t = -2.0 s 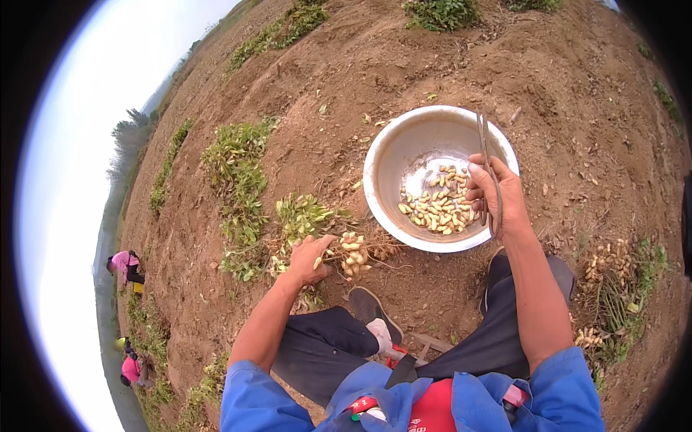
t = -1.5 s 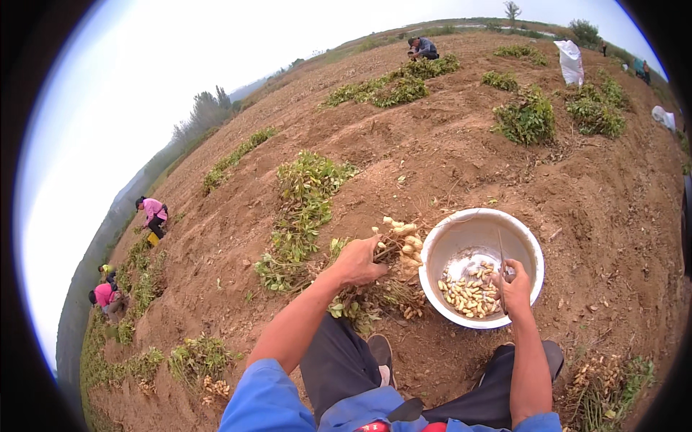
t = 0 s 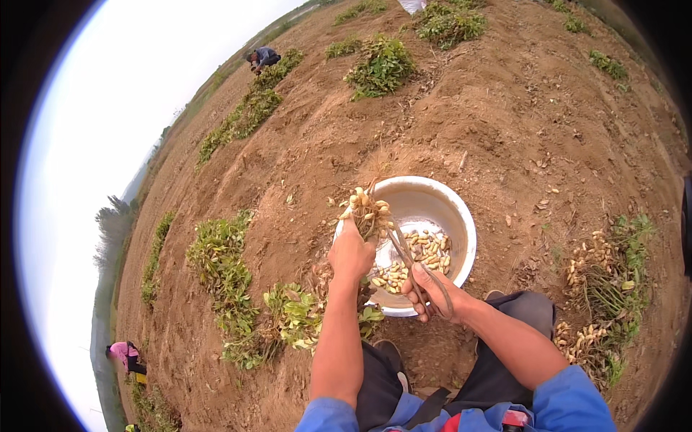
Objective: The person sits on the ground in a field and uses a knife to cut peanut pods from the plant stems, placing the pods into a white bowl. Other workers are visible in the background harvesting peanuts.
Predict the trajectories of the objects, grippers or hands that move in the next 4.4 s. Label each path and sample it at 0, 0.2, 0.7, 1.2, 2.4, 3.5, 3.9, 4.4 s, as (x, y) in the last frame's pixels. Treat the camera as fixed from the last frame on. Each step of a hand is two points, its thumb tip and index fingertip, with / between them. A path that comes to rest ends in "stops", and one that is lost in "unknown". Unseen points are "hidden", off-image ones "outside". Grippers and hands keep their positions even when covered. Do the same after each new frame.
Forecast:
metal scissors: (411, 265) (412, 263) (407, 266) (407, 254) (415, 254) (411, 261) (399, 271) (404, 265)
leafy peanut plant with pods: (353, 257) (359, 254) (353, 263) (359, 272) (339, 273) stops
left hand: (374, 236)/(352, 222) (384, 238)/(364, 223) (381, 245)/(360, 230) (391, 249)/(370, 234) (376, 264)/(366, 243) (369, 259)/(359, 244) (361, 254)/(353, 241) (366, 253)/(362, 241)
right hand: (415, 262)/(408, 293) (418, 257)/(406, 290) (403, 267)/(400, 286) (393, 262)/(415, 257) (409, 257)/(426, 280) (403, 261)/(406, 281) (399, 270)/(396, 294) (394, 273)/(410, 280)

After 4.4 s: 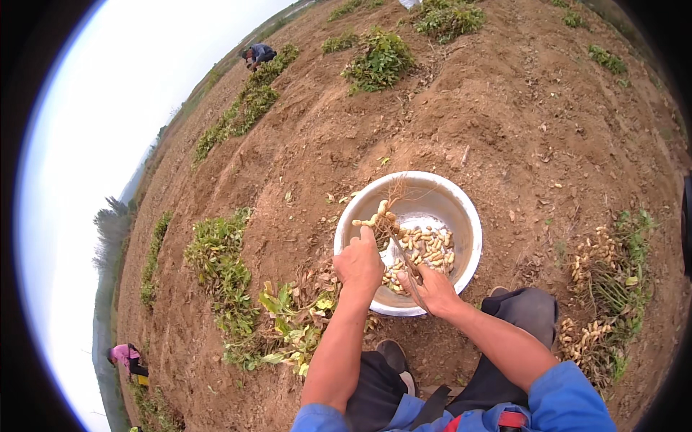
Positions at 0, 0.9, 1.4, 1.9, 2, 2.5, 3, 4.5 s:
metal scissors: (409, 264) (411, 248) (412, 249) (416, 246) (416, 244) (423, 243) (421, 242) (412, 257)
leafy peanut plant with pods: (346, 276) (347, 272) (345, 273) (340, 275) (337, 273) (331, 273) (337, 274) (341, 277)
left hand: (369, 252)/(365, 240) (372, 249)/(368, 229) (367, 246)/(366, 234) (371, 241)/(372, 223) (369, 239)/(371, 222) (374, 244)/(380, 227) (370, 253)/(377, 232) (366, 269)/(373, 248)
right hand: (399, 273)/(415, 279) (400, 270)/(423, 260) (403, 270)/(427, 261) (406, 267)/(429, 260) (409, 264)/(432, 254) (416, 261)/(442, 250) (418, 241)/(417, 271) (423, 240)/(407, 285)

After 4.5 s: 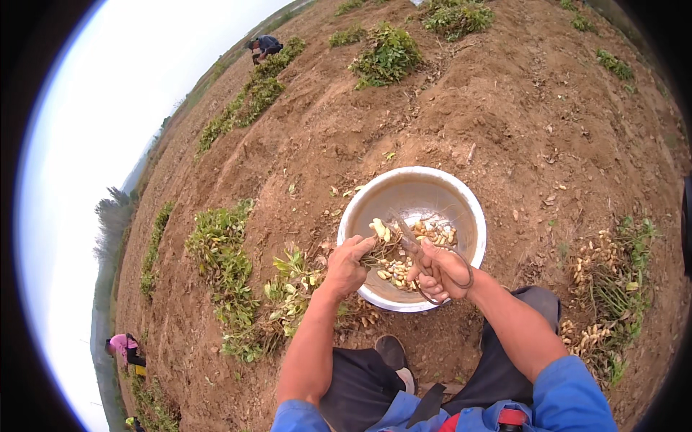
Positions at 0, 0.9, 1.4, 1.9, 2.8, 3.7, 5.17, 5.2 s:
metal scissors: (417, 252) (420, 256) (402, 262) (409, 245) (426, 257) (435, 250) (414, 264) (413, 263)
leafy peanut plant with pods: (344, 270) (338, 277) (350, 268) (373, 273) (378, 277) (391, 275) (372, 267) (372, 267)
left hand: (370, 263)/(378, 242) (365, 267)/(358, 248) (365, 252)/(360, 235) (393, 261)/(397, 241) (411, 246)/(403, 249) (417, 261)/(405, 253) (373, 230)/(372, 224) (373, 230)/(372, 224)
right hand: (428, 235)/(411, 280) (409, 260)/(422, 275) (410, 253)/(395, 290) (423, 234)/(393, 273) (428, 267)/(436, 262) (426, 259)/(435, 274) (420, 256)/(417, 288) (418, 256)/(415, 288)

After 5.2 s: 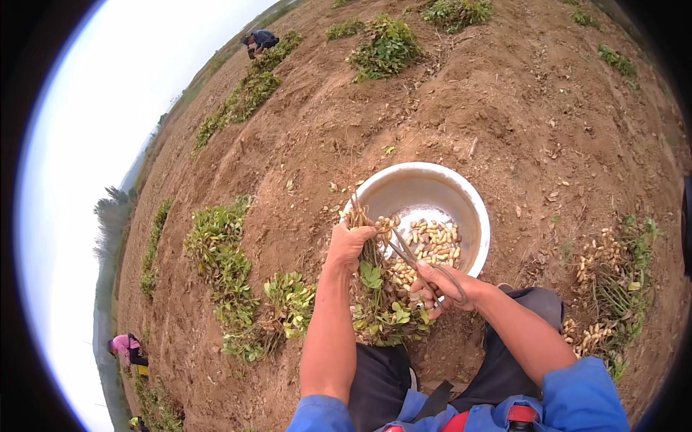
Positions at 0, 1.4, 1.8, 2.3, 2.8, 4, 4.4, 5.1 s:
metal scissors: (415, 265) (420, 256) (418, 249) (419, 242) (415, 242) (417, 239) (421, 239) (424, 243)
leafy peanut plant with pods: (373, 268) (392, 271) (393, 271) (398, 277) (391, 279) (392, 278) (395, 277) (385, 267)
left hand: (374, 229)/(372, 223) (391, 228)/(389, 216) (392, 226)/(395, 211) (399, 228)/(403, 216) (394, 231)/(400, 217) (402, 233)/(405, 223) (401, 231)/(401, 219) (366, 217)/(362, 208)
right hand: (421, 258)/(418, 290) (413, 258)/(416, 274) (429, 238)/(411, 277) (429, 233)/(412, 271) (425, 235)/(413, 274) (427, 235)/(419, 277) (431, 223)/(416, 268) (429, 234)/(422, 272)

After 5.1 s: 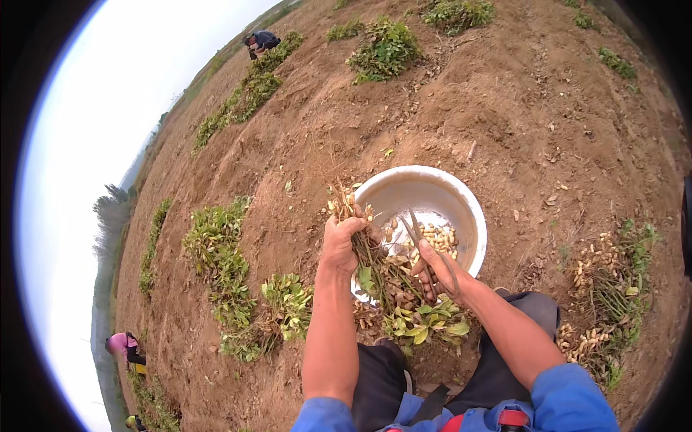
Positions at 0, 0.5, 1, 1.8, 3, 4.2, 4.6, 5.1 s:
metal scissors: (421, 247) (411, 266) (410, 258) (409, 245) (408, 271) (415, 247) (414, 244) (436, 253)
leafy peanut plant with pods: (381, 270) (370, 260) (373, 259) (387, 279) (363, 278) (393, 287) (391, 285) (412, 299)
left hand: (363, 220)/(359, 212) (353, 215)/(348, 209) (359, 215)/(352, 209) (383, 225)/(380, 217) (328, 238)/(333, 226) (387, 235)/(393, 232) (379, 233)/(385, 229) (414, 252)/(416, 249)
right hand: (425, 238)/(418, 276) (422, 253)/(415, 298) (417, 252)/(414, 292) (415, 245)/(416, 281) (422, 261)/(410, 302) (419, 247)/(416, 282) (426, 240)/(418, 282) (433, 229)/(412, 262)

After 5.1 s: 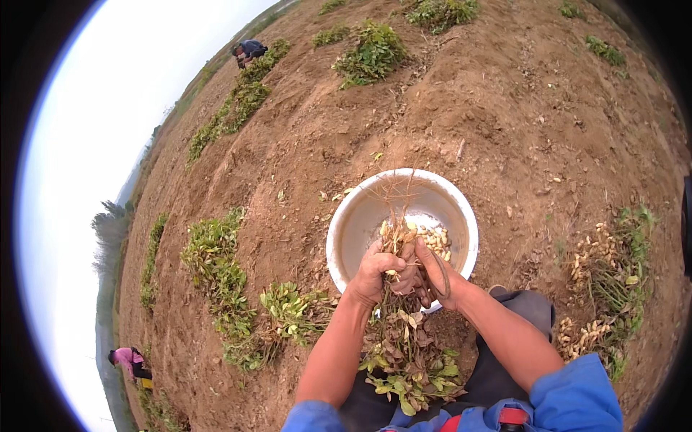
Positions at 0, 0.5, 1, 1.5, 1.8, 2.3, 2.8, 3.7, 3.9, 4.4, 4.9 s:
metal scissors: (424, 257) (414, 248) (400, 265) (402, 263) (404, 263) (406, 259) (404, 260) (412, 244) (410, 251) (400, 274) (398, 280)
leafy peanut plant with pods: (400, 305) (378, 292) (368, 295) (374, 299) (373, 299) (384, 299) (383, 295) (387, 301) (377, 292) (362, 297) (346, 295)
left hand: (400, 258)/(402, 255) (347, 239)/(356, 231) (342, 245)/(352, 230) (350, 251)/(374, 214) (356, 251)/(381, 217) (365, 239)/(384, 216) (365, 239)/(376, 213) (379, 245)/(391, 231) (369, 243)/(376, 221) (366, 264)/(370, 233) (370, 276)/(374, 241)
right hand: (419, 233)/(401, 267) (421, 251)/(416, 283) (407, 273)/(410, 296) unknown

